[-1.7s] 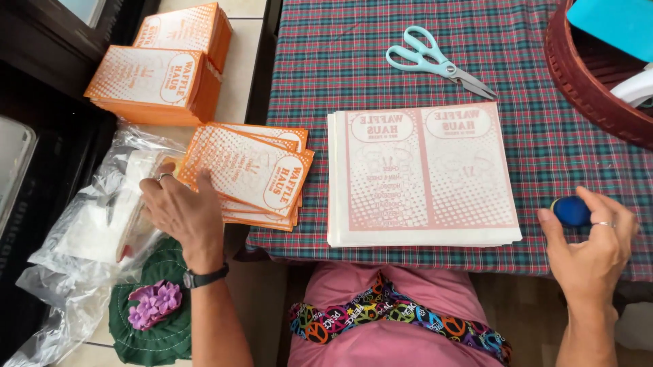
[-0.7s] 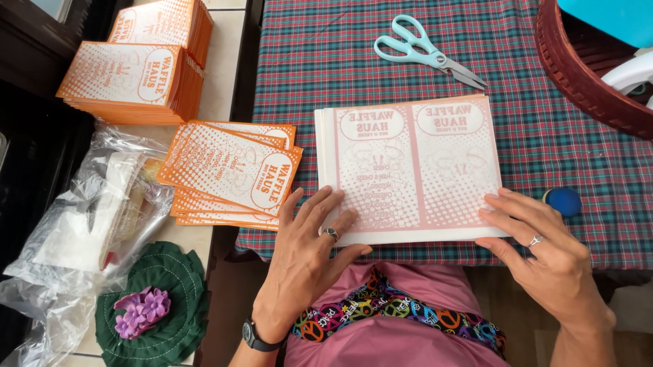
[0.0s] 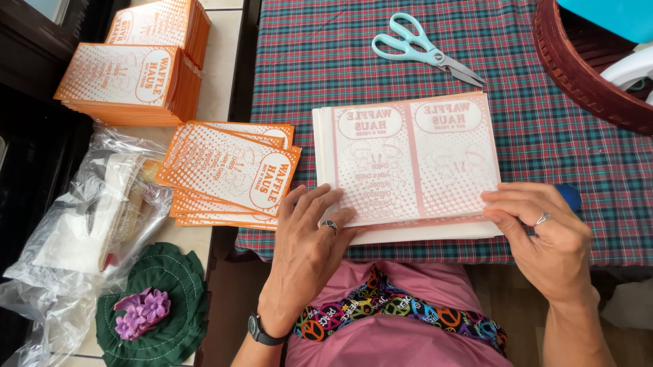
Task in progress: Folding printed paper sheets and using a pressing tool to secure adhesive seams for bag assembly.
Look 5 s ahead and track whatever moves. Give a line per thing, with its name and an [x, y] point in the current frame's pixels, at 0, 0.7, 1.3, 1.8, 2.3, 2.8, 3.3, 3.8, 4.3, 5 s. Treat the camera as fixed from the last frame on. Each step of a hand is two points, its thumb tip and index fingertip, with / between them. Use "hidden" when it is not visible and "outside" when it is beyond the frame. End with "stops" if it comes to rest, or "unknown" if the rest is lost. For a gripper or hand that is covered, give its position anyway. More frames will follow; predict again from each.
bunch of printed Waffle Haus paper sheets: [413, 165] [413, 165] [415, 168] [417, 160] [418, 165] [430, 148] [450, 166] [426, 163] [388, 159] [403, 157]
left hand: [363, 224]/[349, 215] [354, 222]/[349, 217] [360, 233]/[352, 216] [342, 211]/[344, 208] [367, 244]/[349, 217] [359, 177]/[357, 192] [380, 186]/[381, 179] [359, 174]/[352, 185] [349, 160]/[348, 171] [351, 171]/[346, 158]
right hand: [488, 210]/[488, 207] [483, 229]/[481, 198] [479, 213]/[479, 202] [548, 173]/[532, 166] [490, 187]/[496, 155] [510, 181]/[531, 162] [492, 181]/[515, 159] [520, 191]/[522, 181] [487, 180]/[502, 164] [541, 161]/[549, 164]

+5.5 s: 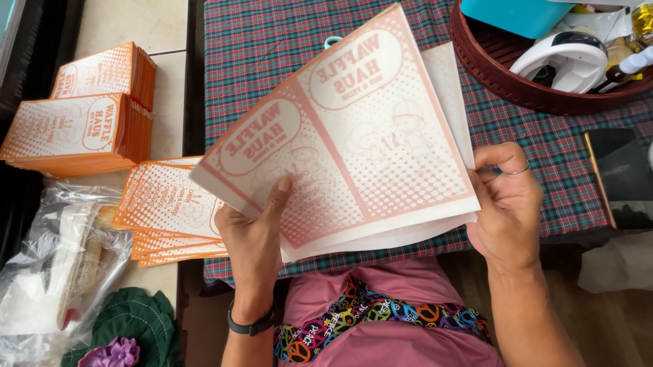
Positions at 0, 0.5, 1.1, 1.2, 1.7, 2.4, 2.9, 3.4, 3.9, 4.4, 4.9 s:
bunch of printed Waffle Haus paper sheets: [337, 158] [346, 158] [388, 165] [388, 158] [369, 157] [377, 149] [376, 150] [379, 168] [382, 164] [377, 160] [373, 157]
left hand: [286, 181]/[283, 176] [295, 189]/[287, 180] [313, 198]/[218, 156] [308, 196]/[255, 167] [299, 196]/[249, 162] [304, 199]/[303, 190] [317, 197]/[316, 192] [323, 195]/[318, 195] [323, 196]/[317, 193] [319, 193]/[309, 189] [316, 190]/[311, 197]
right hand: [467, 174]/[472, 164] [450, 185]/[463, 147] [435, 179]/[456, 145] [433, 173]/[445, 162] [428, 170]/[448, 143] [423, 173]/[437, 161] [420, 180]/[436, 178] [414, 179]/[436, 167] [416, 177]/[431, 167] [413, 178]/[431, 153] [408, 179]/[432, 147]

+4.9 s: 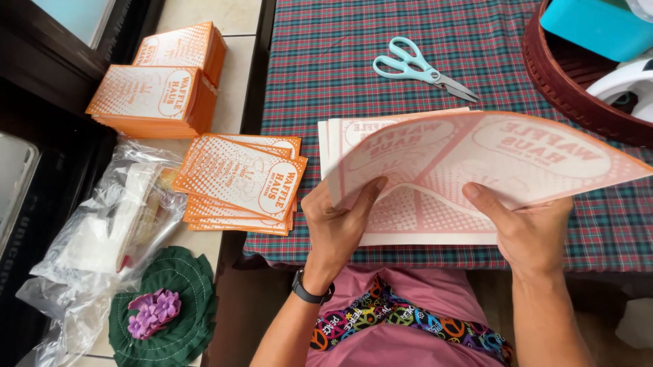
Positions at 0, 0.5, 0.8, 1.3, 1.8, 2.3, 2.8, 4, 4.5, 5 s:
bunch of printed Waffle Haus paper sheets: [439, 158] [432, 161] [424, 163] [420, 160] [413, 159] [412, 168] [412, 169] [420, 171] [419, 170] [411, 174]
left hand: [378, 181]/[372, 187] [374, 181]/[369, 178] [371, 183]/[355, 198] [420, 243]/[415, 223] [387, 234]/[400, 214] [392, 230]/[399, 217] [394, 237]/[401, 219] [398, 248]/[407, 222] [371, 235]/[367, 225] [339, 237]/[338, 224]
right hand: [469, 185]/[499, 157] [498, 187]/[512, 174] [495, 193]/[511, 178] [489, 191]/[498, 181] [486, 185]/[487, 174] [415, 229]/[426, 224] [416, 219]/[427, 225] [419, 224]/[426, 229] [427, 216]/[426, 235] [411, 230]/[416, 233]

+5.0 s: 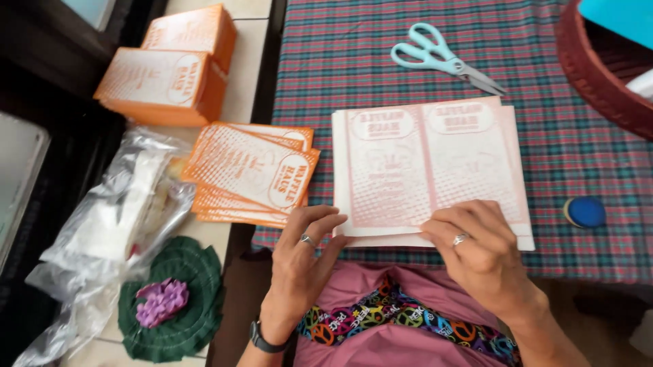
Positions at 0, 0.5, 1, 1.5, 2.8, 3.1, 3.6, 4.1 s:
left hand: [344, 232]/[344, 218] [354, 238]/[352, 221] [353, 233]/[349, 227] [351, 221]/[346, 221] [353, 217]/[342, 225] [340, 220]/[348, 223] [370, 245]/[373, 219] [402, 257]/[393, 223]

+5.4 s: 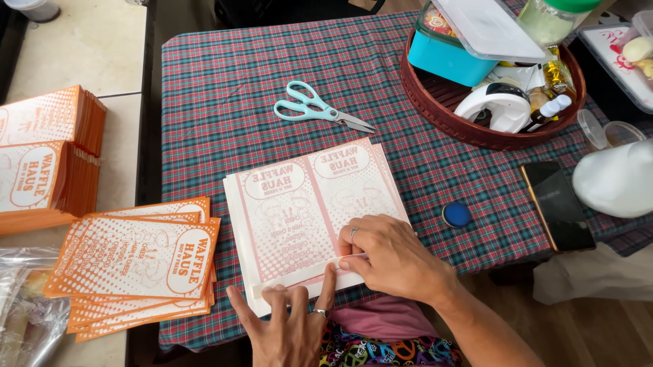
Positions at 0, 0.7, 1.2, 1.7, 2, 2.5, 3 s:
left hand: [309, 298]/[330, 262] [296, 300]/[331, 262] [295, 298]/[340, 262] [291, 297]/[346, 259] [290, 295]/[346, 257] [289, 296]/[347, 258] [305, 299]/[347, 259]
right hand: [341, 262]/[350, 258] [352, 261]/[355, 254] [355, 263]/[366, 256] [362, 259]/[367, 255] [366, 260]/[376, 253] [370, 254]/[374, 251] [376, 255]/[378, 250]

